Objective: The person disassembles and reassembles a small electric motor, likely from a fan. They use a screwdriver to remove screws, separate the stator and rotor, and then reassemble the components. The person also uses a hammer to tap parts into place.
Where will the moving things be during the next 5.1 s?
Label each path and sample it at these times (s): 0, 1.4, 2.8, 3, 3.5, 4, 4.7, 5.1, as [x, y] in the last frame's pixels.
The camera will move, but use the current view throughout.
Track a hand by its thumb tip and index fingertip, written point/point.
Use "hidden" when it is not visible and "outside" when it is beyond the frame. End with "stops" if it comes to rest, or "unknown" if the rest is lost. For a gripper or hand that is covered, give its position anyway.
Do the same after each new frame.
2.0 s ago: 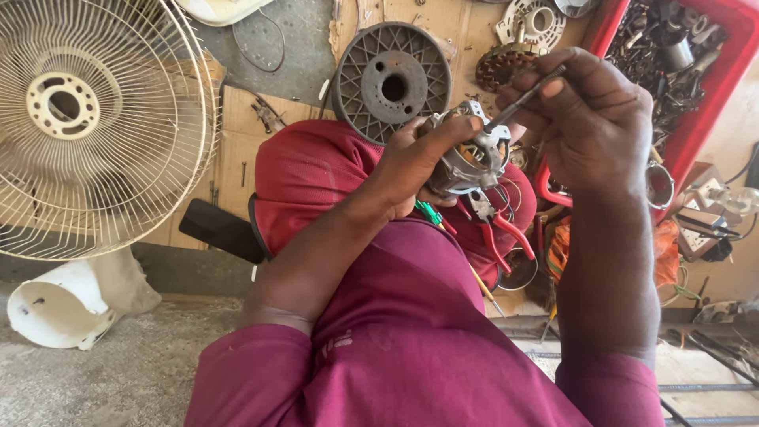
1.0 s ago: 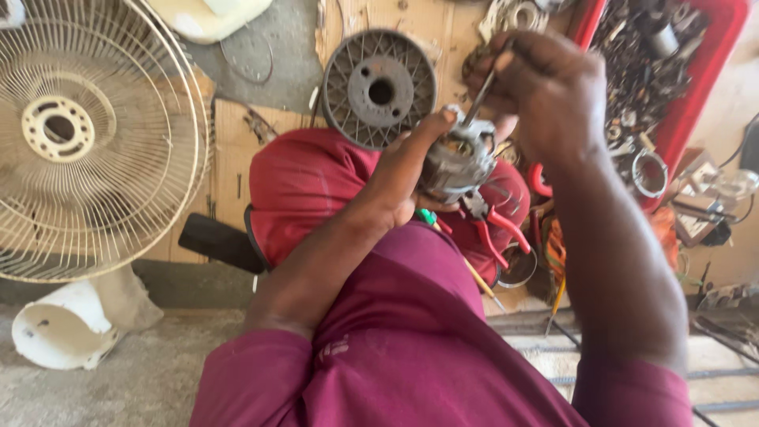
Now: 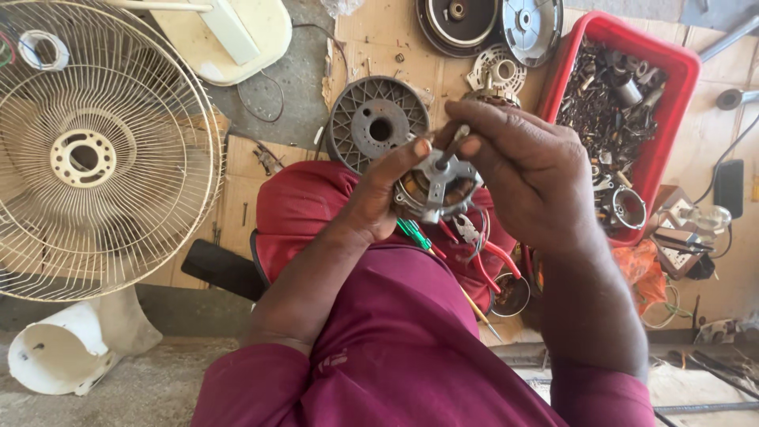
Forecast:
fan motor with copper windings and shaft: [429, 186] [433, 155] [391, 152] [389, 149] [388, 146] [397, 144] stops
silver spoked motor end cover: [438, 179] [443, 152] [418, 155] [417, 151] [415, 148] [458, 155] [499, 180] [485, 183]
left hand: [417, 142]/[453, 142] [430, 146]/[448, 126] [394, 115]/[403, 109] [392, 114]/[400, 109] [386, 109]/[394, 106] [377, 109]/[385, 100] [416, 171]/[402, 123] [414, 174]/[387, 115]
right hand: [465, 137]/[455, 105] [448, 192]/[498, 83] [394, 194]/[429, 114] [395, 197]/[431, 114] [394, 192]/[428, 110] [430, 206]/[467, 113] [439, 210]/[465, 143] [434, 205]/[463, 147]

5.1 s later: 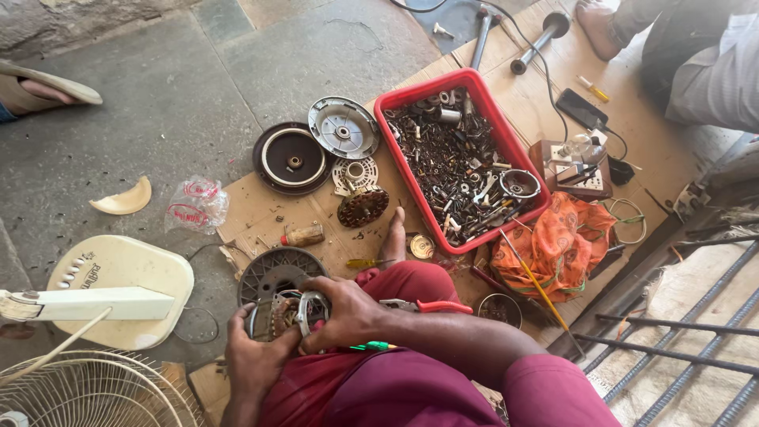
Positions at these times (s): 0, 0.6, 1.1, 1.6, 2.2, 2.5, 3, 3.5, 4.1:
fan motor with copper windings and shaft: [273, 319] [277, 322] [245, 335] [256, 338] [246, 335] [244, 332] stops
silver spoked motor end cover: [312, 313] [358, 273] [321, 256] [271, 271] stops
left hand: [297, 326]/[249, 305] [284, 321]/[251, 309] [241, 340]/[232, 323] [237, 339]/[232, 327] [229, 337]/[226, 325] [226, 335]/[223, 324] [224, 336]/[220, 319] stops
right hand: [310, 346]/[305, 284] [357, 300]/[348, 241] [336, 247]/[326, 234] [310, 268]/[311, 247] [266, 322]/[258, 314] [276, 310]/[265, 300] [276, 305]/[267, 292] [273, 307]/[268, 288] [270, 313]/[264, 297]

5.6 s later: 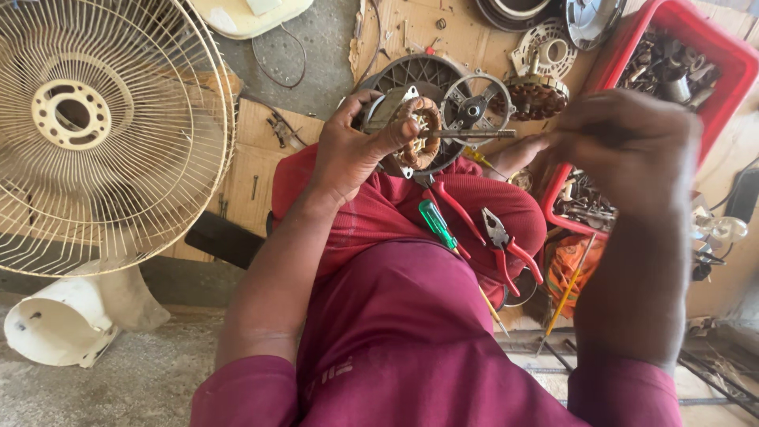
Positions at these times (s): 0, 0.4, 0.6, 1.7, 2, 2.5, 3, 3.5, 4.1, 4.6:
fan motor with copper windings and shaft: [407, 132] [409, 127] [404, 128] [399, 127] [399, 125] [401, 129] [394, 133] [392, 142] [394, 135] [393, 135]
yellow-handled knife: [480, 159] [480, 159] [480, 159] [480, 159] [480, 159] [480, 159] [480, 159] [491, 179] [505, 203] [429, 181]
left hand: [406, 128]/[393, 98] [404, 126]/[390, 96] [406, 126]/[391, 95] [408, 129]/[393, 98] [405, 127]/[390, 96] [402, 131]/[392, 99] [391, 128]/[377, 103] [389, 135]/[377, 110] [393, 127]/[373, 103] [391, 127]/[372, 104]
right hand: [551, 137]/[561, 127] [518, 150]/[526, 121] [437, 147]/[441, 126] [427, 140]/[431, 122] [430, 149]/[429, 124] [461, 150]/[466, 122] [486, 157]/[485, 151] [450, 163]/[461, 157] [522, 213]/[526, 212] [441, 199]/[437, 181]

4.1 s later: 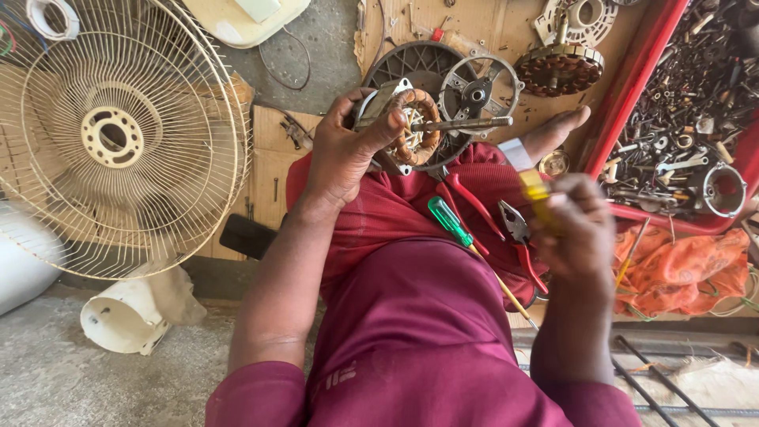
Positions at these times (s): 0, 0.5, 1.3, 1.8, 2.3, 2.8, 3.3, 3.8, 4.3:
yellow-handled knife: [533, 185] [444, 168] [442, 169] [436, 172] [440, 171] [439, 170] [440, 164] [437, 164] [448, 166]
left hand: [392, 119]/[379, 92] [390, 120]/[378, 93] [391, 121]/[381, 94] [396, 116]/[386, 92] [396, 113]/[380, 89] [396, 106]/[382, 88] [396, 103]/[381, 91] stops
right hand: [556, 194]/[561, 192] [459, 186]/[455, 167] [460, 185]/[452, 169] [440, 191]/[438, 161] [453, 188]/[446, 162] [448, 185]/[442, 156] [456, 179]/[446, 153] [448, 178]/[441, 151] [461, 180]/[454, 154]

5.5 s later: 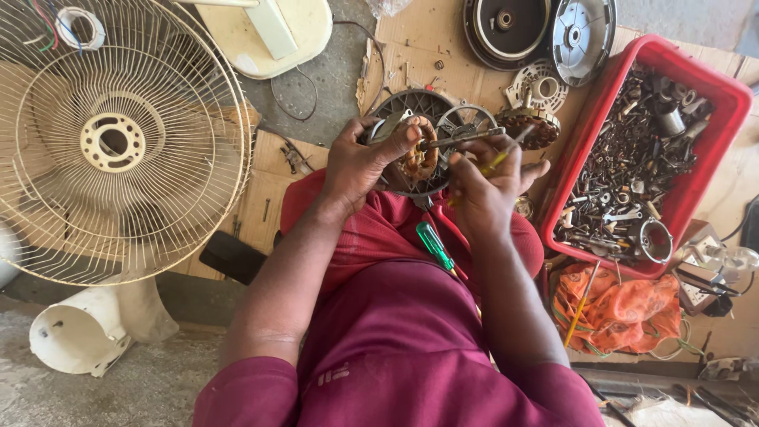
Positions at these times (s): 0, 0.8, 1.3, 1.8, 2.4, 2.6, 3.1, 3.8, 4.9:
fan motor with copper windings and shaft: [406, 147] [403, 150] [405, 149] [403, 151] [407, 154] [405, 156] [403, 153] [404, 170] [422, 169]
silver spoked motor end cover: [467, 130] [467, 130] [467, 130] [549, 165] [537, 142] [512, 140] [477, 143] [480, 181] [474, 193]
yellow-handled knife: [498, 159] [525, 173] [464, 164] hidden hidden hidden hidden hidden hidden
left hand: [408, 135]/[386, 121] [404, 140]/[386, 124] [401, 136]/[383, 122] [399, 138]/[385, 123] [402, 137]/[388, 128] [401, 140]/[389, 129] [402, 137]/[384, 123] [399, 159]/[389, 132] [409, 127]/[419, 129]
right hand: [456, 162]/[483, 142] [500, 165]/[527, 151] [510, 157]/[497, 149] [577, 178]/[571, 154] [591, 145]/[557, 95] [554, 149]/[533, 89] [467, 185]/[523, 88] [459, 224]/[502, 134] [452, 238]/[502, 150]

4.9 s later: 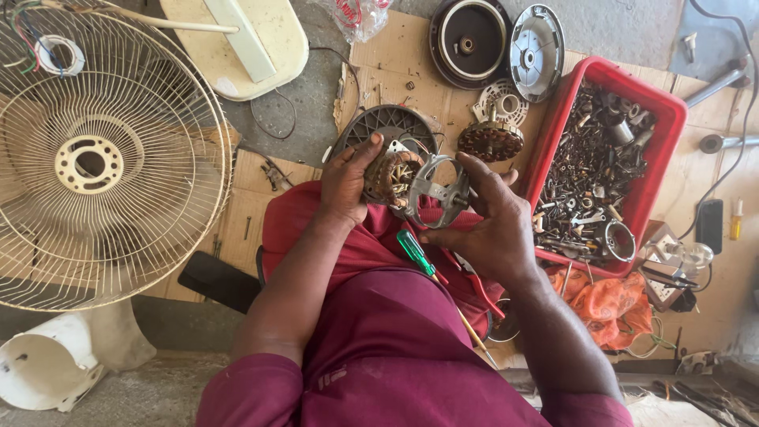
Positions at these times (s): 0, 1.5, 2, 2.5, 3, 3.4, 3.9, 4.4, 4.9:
fan motor with copper windings and shaft: [390, 178] [383, 171] [383, 166] [385, 170] [384, 167] [387, 163] [388, 160] [385, 162] [381, 158]
silver spoked motor end cover: [439, 192] [429, 182] [432, 174] [417, 174] [406, 170] [413, 166] [410, 161] [407, 162] [396, 156]
left hand: [375, 138]/[385, 141] [367, 135]/[374, 138] [365, 135]/[371, 139] [366, 136]/[375, 136] [373, 138]/[380, 139] [374, 133]/[380, 137] [368, 131]/[376, 134] [372, 132]/[380, 135] [370, 126]/[370, 124]
right hand: [423, 239]/[462, 155] [415, 227]/[448, 139] [413, 218]/[451, 137] [405, 221]/[436, 138] [399, 215]/[426, 135] [396, 215]/[429, 135] [388, 212]/[429, 133] [399, 213]/[424, 128] [390, 204]/[418, 120]

